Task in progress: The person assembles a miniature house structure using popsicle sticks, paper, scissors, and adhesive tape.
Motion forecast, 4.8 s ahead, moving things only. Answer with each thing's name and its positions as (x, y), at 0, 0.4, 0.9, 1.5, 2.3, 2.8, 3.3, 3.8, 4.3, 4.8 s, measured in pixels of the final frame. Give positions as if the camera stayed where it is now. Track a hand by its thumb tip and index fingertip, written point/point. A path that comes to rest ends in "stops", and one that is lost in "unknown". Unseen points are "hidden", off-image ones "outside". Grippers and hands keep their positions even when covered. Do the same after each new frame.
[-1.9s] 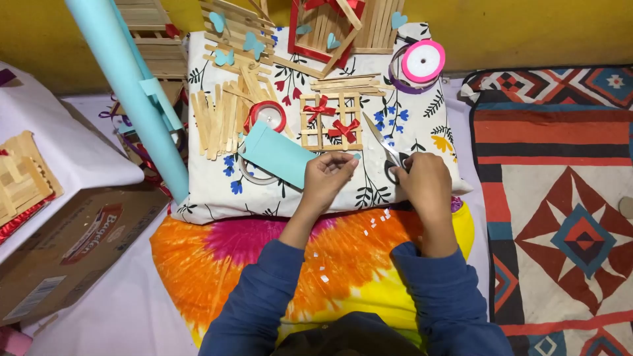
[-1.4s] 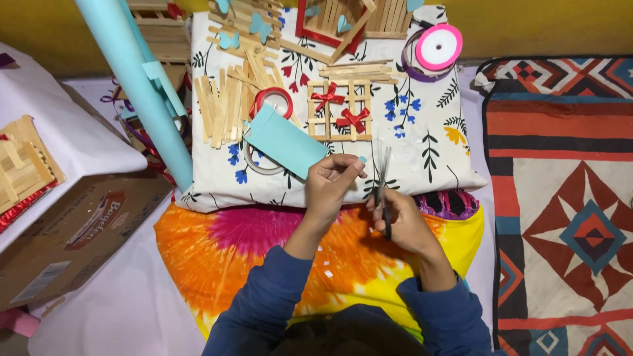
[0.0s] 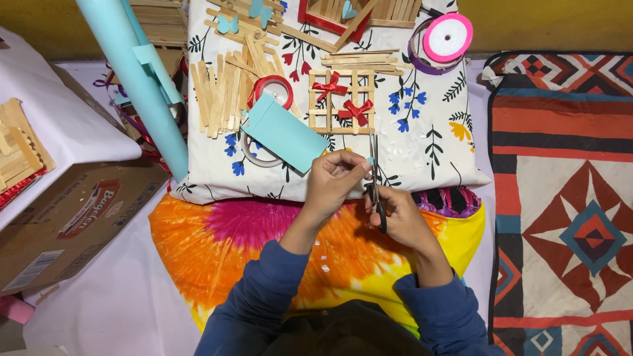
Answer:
black-handled scissors: (376, 184) (373, 183) (383, 184) (413, 133) stops
light blue paper sheet: (284, 133) (284, 133) (284, 133) (284, 133) (284, 133) (284, 133) (284, 133) (284, 133) (277, 131) (288, 150)
tiny light blue paper cutout: (370, 161) (366, 164) (358, 167) (364, 153) (351, 146) (352, 145) (355, 141) (356, 141) (355, 141) (341, 155)
left hand: (369, 166)/(367, 165) (366, 167)/(362, 165) (355, 171)/(354, 168) (359, 156)/(362, 150) (356, 151)/(351, 139) (353, 150)/(353, 138) (348, 145)/(346, 139) (351, 147)/(348, 138) (265, 146)/(255, 138) (247, 126)/(246, 125)
right hand: (370, 226)/(366, 210) (366, 227)/(367, 214) (380, 204)/(378, 205) (370, 154)/(366, 137) (357, 148)/(354, 143) (354, 154)/(351, 142) (356, 146)/(361, 133) (356, 149)/(359, 126) (360, 143)/(367, 145) (344, 160)/(351, 157)

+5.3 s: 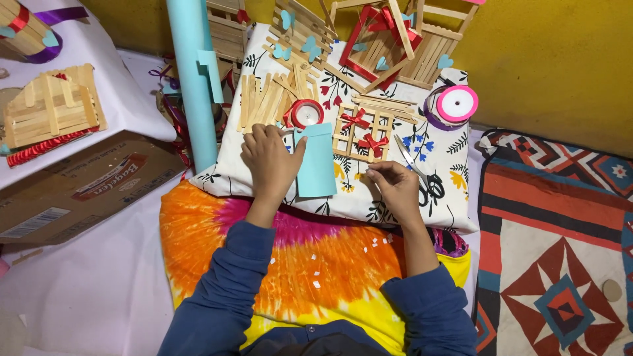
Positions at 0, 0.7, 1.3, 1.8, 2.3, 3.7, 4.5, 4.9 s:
light blue paper sheet: (315, 161) (350, 180) (350, 147) (337, 144) (330, 167) (351, 142) (350, 139) (354, 136)
tiny light blue paper cutout: (368, 169) (372, 180) (379, 171) (386, 168) (377, 171) stops
whitish adhesive tape roll: (290, 144) (301, 153) stops
left hand: (302, 141)/(284, 139) (362, 168)/(361, 174) (379, 175)/(371, 193) (369, 168)/(367, 175) (373, 177)/(367, 174) (373, 168)/(369, 182) stops
right hand: (367, 173)/(369, 166) (373, 183)/(376, 179) (380, 172)/(386, 167) (385, 171)/(387, 166) (378, 180)/(380, 173) (390, 171)/(386, 170) (380, 172)/(382, 167) (378, 174)/(381, 170)

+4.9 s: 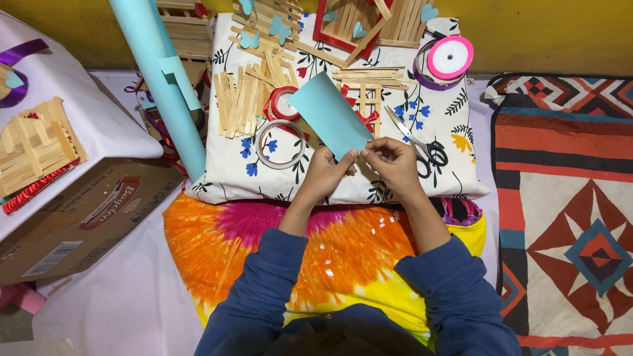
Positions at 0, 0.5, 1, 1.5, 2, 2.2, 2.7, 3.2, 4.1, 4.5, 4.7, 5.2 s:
light blue paper sheet: (331, 117) (342, 115) (347, 108) (341, 113) (341, 114) (341, 113) (339, 114) (343, 110) (342, 109) (341, 112) (341, 111) (339, 106)
left hand: (355, 151)/(355, 161) (359, 155)/(354, 160) (356, 151)/(350, 164) (357, 154)/(352, 159) (358, 154)/(351, 161) (358, 154)/(347, 162) (357, 153)/(351, 161) (362, 151)/(347, 166) (359, 153)/(352, 164) (360, 153)/(344, 165) (361, 153)/(342, 167) (356, 150)/(350, 157)

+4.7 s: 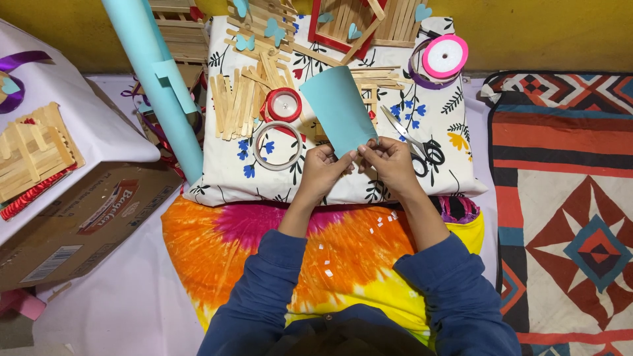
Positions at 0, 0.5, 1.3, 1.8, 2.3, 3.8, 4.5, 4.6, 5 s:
black-handled scissors: (412, 140) (412, 140) (424, 178) (419, 153) stops
light blue paper sheet: (338, 111) (336, 106) (326, 113) (348, 127) (355, 121) stops
left hand: (359, 153)/(340, 167) (354, 149)/(348, 157) (355, 156)/(351, 163) (369, 169)/(358, 183) (368, 166)/(356, 184) (373, 171)/(365, 186) (375, 169)/(360, 187) stops
right hand: (359, 147)/(363, 151) (358, 146)/(361, 148) (426, 195)/(425, 188) (377, 169)/(390, 168) stops

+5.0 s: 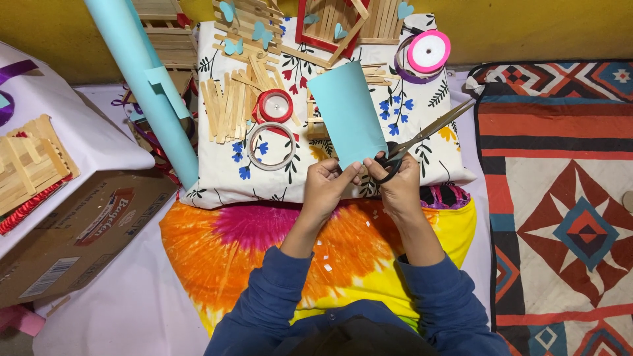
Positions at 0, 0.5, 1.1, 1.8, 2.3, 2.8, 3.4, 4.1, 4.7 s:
black-handled scissors: (408, 144) (403, 137) (361, 191) (366, 188) (367, 186) (367, 185) (366, 184) (367, 187) (361, 190)
light blue paper sheet: (347, 115) (342, 109) (319, 127) (321, 132) (328, 129) (333, 121) (340, 118) (352, 117) (367, 122)
left hand: (367, 160)/(352, 180) (361, 155)/(353, 166) (352, 167)/(351, 178) (357, 172)/(353, 182) (356, 170)/(353, 178) (356, 163)/(346, 175) (362, 167)/(339, 185) (354, 169)/(346, 177) (341, 177)/(336, 178)
right hand: (364, 159)/(380, 158) (363, 154)/(378, 152) (352, 235)/(347, 213) (358, 233)/(352, 213) (356, 229)/(353, 216) (359, 226)/(354, 215) (361, 226)/(360, 219) (365, 226)/(367, 221) (366, 228)/(373, 222)

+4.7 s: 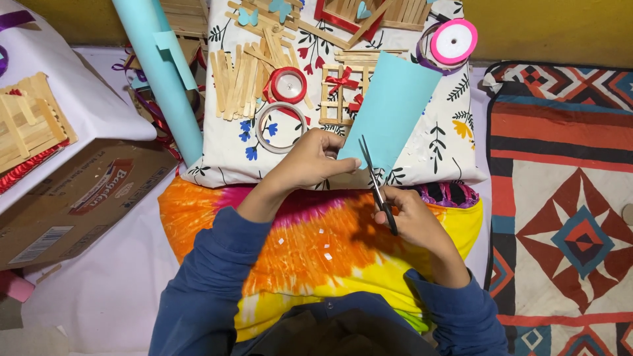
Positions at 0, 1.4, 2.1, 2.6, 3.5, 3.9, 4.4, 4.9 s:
black-handled scissors: (375, 183) (442, 167) (381, 195) (383, 188) (382, 190) (380, 193) (378, 188) (376, 182)
light blue paper sheet: (392, 112) (441, 122) (409, 137) (418, 177) (419, 192) (411, 202) (410, 194) (414, 186)
left hand: (358, 167)/(352, 168) (380, 160)/(379, 161) (355, 157)/(353, 155) (365, 163)/(362, 162) (364, 172)/(364, 169) (360, 178)/(362, 174) (359, 171)/(362, 168) (358, 169)/(359, 166)
right hand: (377, 222)/(383, 217) (387, 157)/(407, 148) (394, 214)/(374, 234) (377, 215)/(384, 222) (384, 215)/(385, 222) (385, 213)/(387, 219) (379, 217)/(389, 229) (382, 199)/(395, 216)

